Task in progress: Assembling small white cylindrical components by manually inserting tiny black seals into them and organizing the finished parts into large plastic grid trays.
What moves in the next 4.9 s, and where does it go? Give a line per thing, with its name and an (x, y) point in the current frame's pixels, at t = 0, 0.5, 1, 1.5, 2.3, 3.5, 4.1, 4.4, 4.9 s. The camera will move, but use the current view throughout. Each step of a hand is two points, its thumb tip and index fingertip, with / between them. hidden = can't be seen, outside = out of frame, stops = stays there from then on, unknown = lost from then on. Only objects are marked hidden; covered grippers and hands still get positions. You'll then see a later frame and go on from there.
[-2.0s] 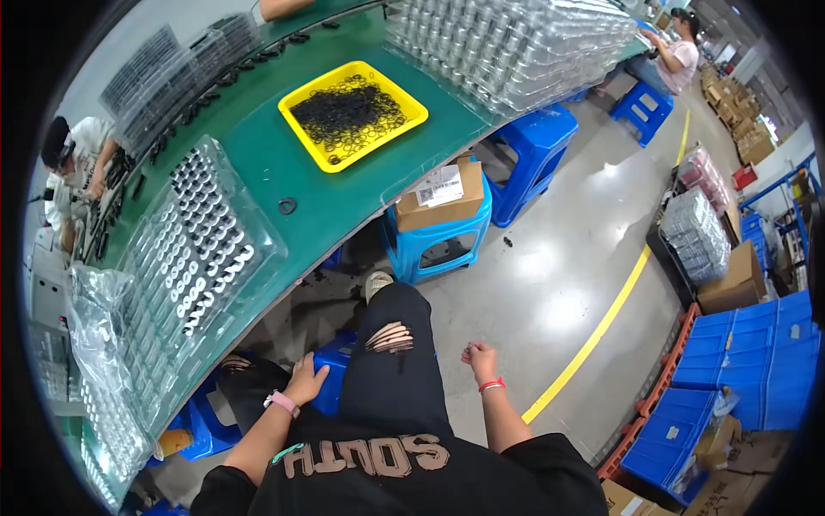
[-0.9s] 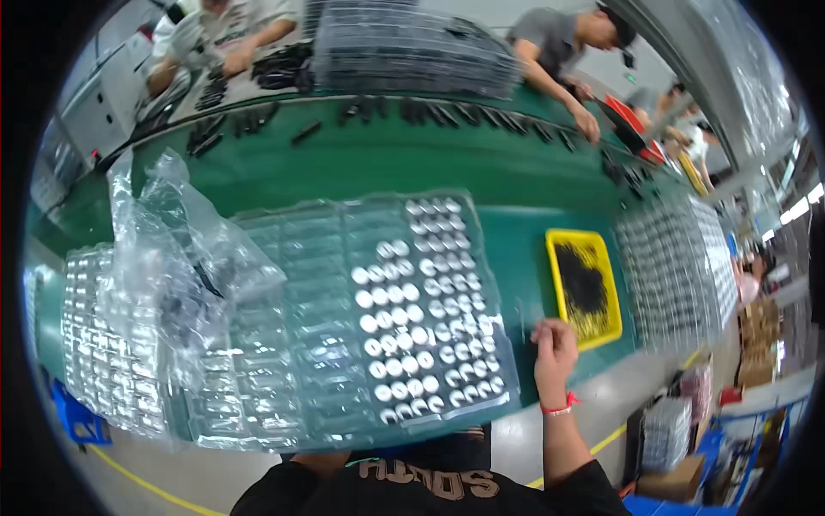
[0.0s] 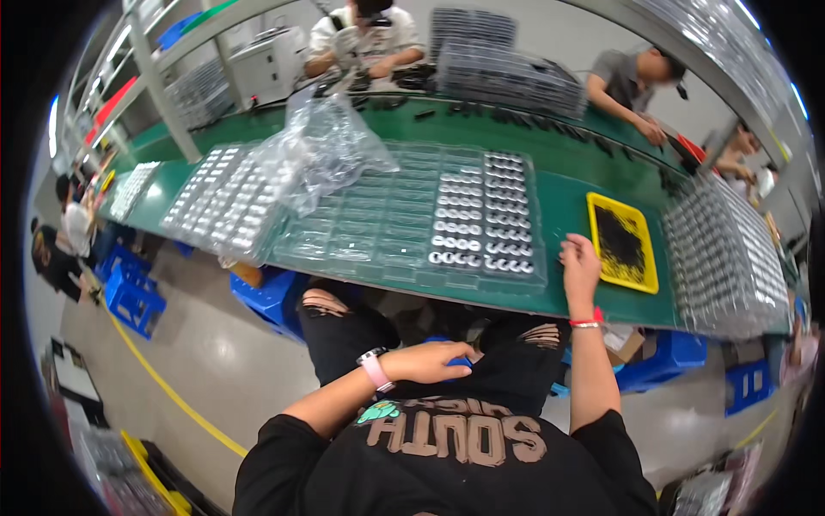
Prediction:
clear plastic bag: (322, 148) (322, 148) (336, 147) (400, 73) (690, 192) (681, 230) (685, 233) (686, 228) (674, 258)
left hand: (464, 372)/(468, 360) (398, 287)/(404, 274) (320, 137)/(290, 111) (376, 76)/(379, 77) (476, 167)/(489, 140) (356, 227)/(360, 215) (376, 229)/(384, 220) (380, 230)/(387, 222) (512, 245)/(524, 234)
right hand: (573, 248)/(570, 240) (561, 251)/(561, 244) (571, 224)/(569, 218) (541, 193)/(543, 189) (694, 203)/(691, 201) (645, 230)/(645, 229) (653, 232)/(649, 232) (660, 228)/(658, 226) (654, 254)/(654, 253)

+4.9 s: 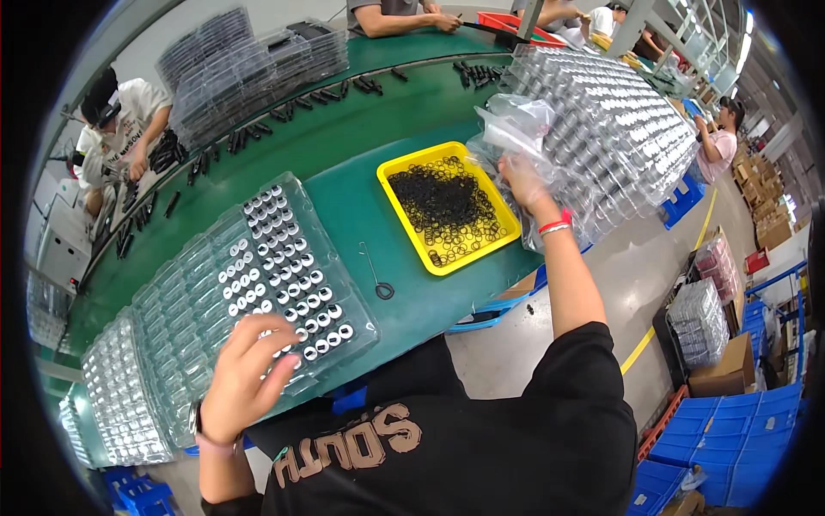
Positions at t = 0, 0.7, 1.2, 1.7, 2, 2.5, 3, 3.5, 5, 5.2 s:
clear plastic bag: (526, 168) (538, 159) (557, 187) (536, 197) (524, 199) (523, 183) (523, 183) (523, 183) (490, 192) (446, 214)
yellow tray of black seals: (449, 206) (427, 222) (427, 225) (420, 221) (425, 219) (372, 190) (298, 183) (270, 207) (330, 205) (365, 176)
left hand: (298, 361)/(300, 341) (401, 292)/(398, 279) (400, 298)/(397, 284) (411, 293)/(407, 287) (404, 289)/(405, 284) (347, 282)/(346, 275) (275, 292)/(272, 288) (251, 313)/(246, 310) (294, 317)/(290, 316) (322, 286)/(318, 285)
right hand: (500, 170)/(499, 166) (480, 176)/(479, 177) (516, 139)/(511, 134) (528, 195)/(526, 191) (515, 198)/(514, 194) (452, 145)/(452, 145) (450, 154)/(455, 154) (414, 187)/(417, 188) (487, 191)/(479, 196) (431, 199)/(425, 196)

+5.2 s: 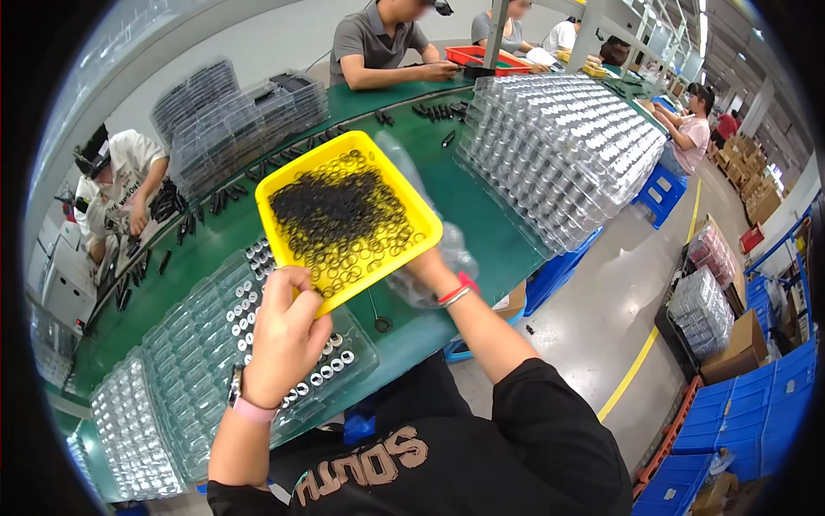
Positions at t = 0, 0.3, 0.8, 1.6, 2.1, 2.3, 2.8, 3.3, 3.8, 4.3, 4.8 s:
clear plastic bag: (428, 245) (366, 243) stops
yellow tray of black seals: (348, 217) (377, 187) (416, 224) (404, 221) stops
drink cup with printed lid and red straw: hidden hidden hidden (180, 495) (187, 478) (188, 479) outside hidden hidden hidden hidden
left hand: (319, 313)/(315, 311) (364, 266)/(363, 260) (410, 287)/(410, 277) (245, 476)/(240, 473) (193, 462)/(186, 477) (197, 465)/(191, 478) outside outside outside outside outside
right hand: (413, 233)/(407, 231) (467, 237)/(467, 230) (519, 244)/(520, 236) (425, 285)/(416, 289) (394, 295)/(389, 291) (395, 291)/(390, 288) (434, 278)/(428, 276) (440, 261)/(432, 259) (448, 250)/(440, 254) (455, 243)/(446, 246) (440, 246)/(430, 248)

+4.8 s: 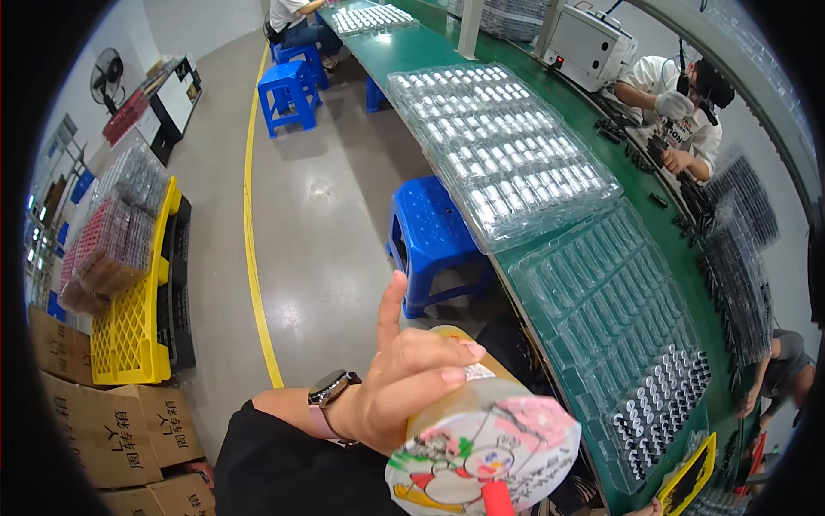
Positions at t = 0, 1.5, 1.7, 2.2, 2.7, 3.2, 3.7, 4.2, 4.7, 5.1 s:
drink cup with printed lid and red straw: (474, 426) (407, 213) (418, 201) hidden hidden hidden hidden (443, 226) stops
left hand: (472, 392)/(457, 379) (411, 226)/(386, 205) (414, 220)/(411, 202) (583, 299)/(601, 299) (625, 351)/(646, 358) (452, 343)/(449, 346) (464, 382)/(463, 345) (527, 383)/(544, 366) (484, 211)/(479, 188) (506, 205)/(500, 187)
right hand: (656, 496)/(655, 487) (645, 514)/(647, 507) outside/(640, 510) (635, 505)/(641, 497) (635, 502)/(641, 497) (696, 468)/(704, 457) (692, 411)/(701, 390) (688, 414)/(690, 397) stops

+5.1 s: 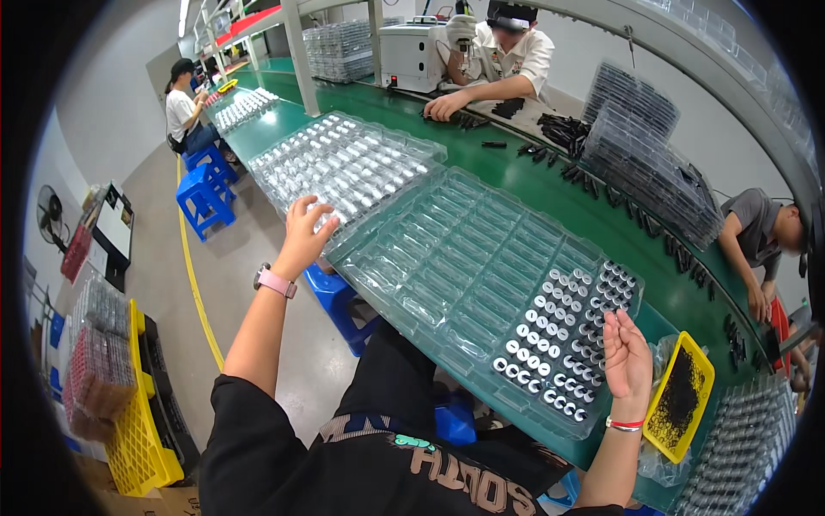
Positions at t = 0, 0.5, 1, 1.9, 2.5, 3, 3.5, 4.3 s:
clear grid tray stack of silver cylinders: (346, 173) (342, 177) (335, 173) (321, 166) (309, 184) (311, 182) (314, 172) (320, 169)
left hand: (336, 225)/(331, 213) (309, 235)/(306, 232) (270, 228)/(276, 220) (267, 201)/(278, 211) (250, 232)/(259, 236) (262, 240)/(266, 244) (232, 216)/(237, 222) (292, 201)/(295, 206)

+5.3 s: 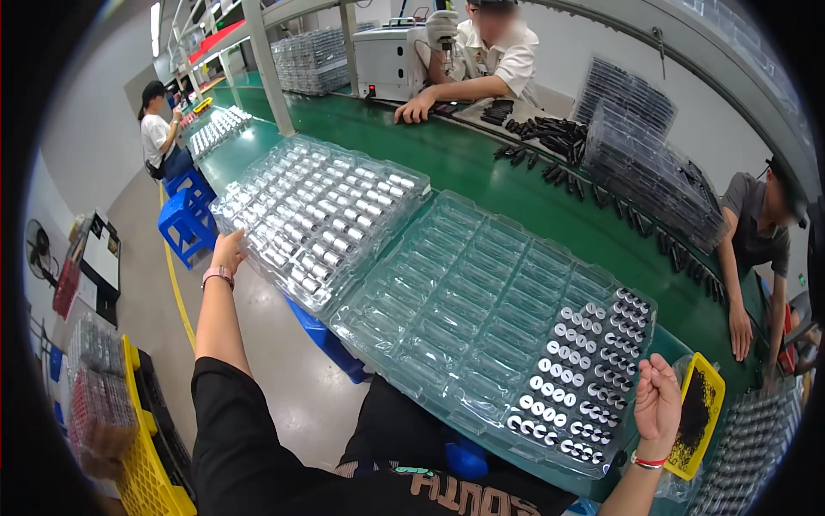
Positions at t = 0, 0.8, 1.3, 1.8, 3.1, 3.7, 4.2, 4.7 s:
left hand: (225, 206)/(221, 205) outside outside/(455, 490) (421, 380)/(427, 358) (284, 251)/(275, 247) (282, 254)/(267, 252) (279, 243)/(274, 241) (270, 234)/(271, 227)
right hand: (656, 372)/(654, 356) (645, 372)/(643, 355) (647, 362)/(641, 347) (651, 359)/(648, 342) (672, 349)/(670, 335) (666, 340)/(665, 327) (672, 334)/(671, 322) (653, 358)/(652, 345)

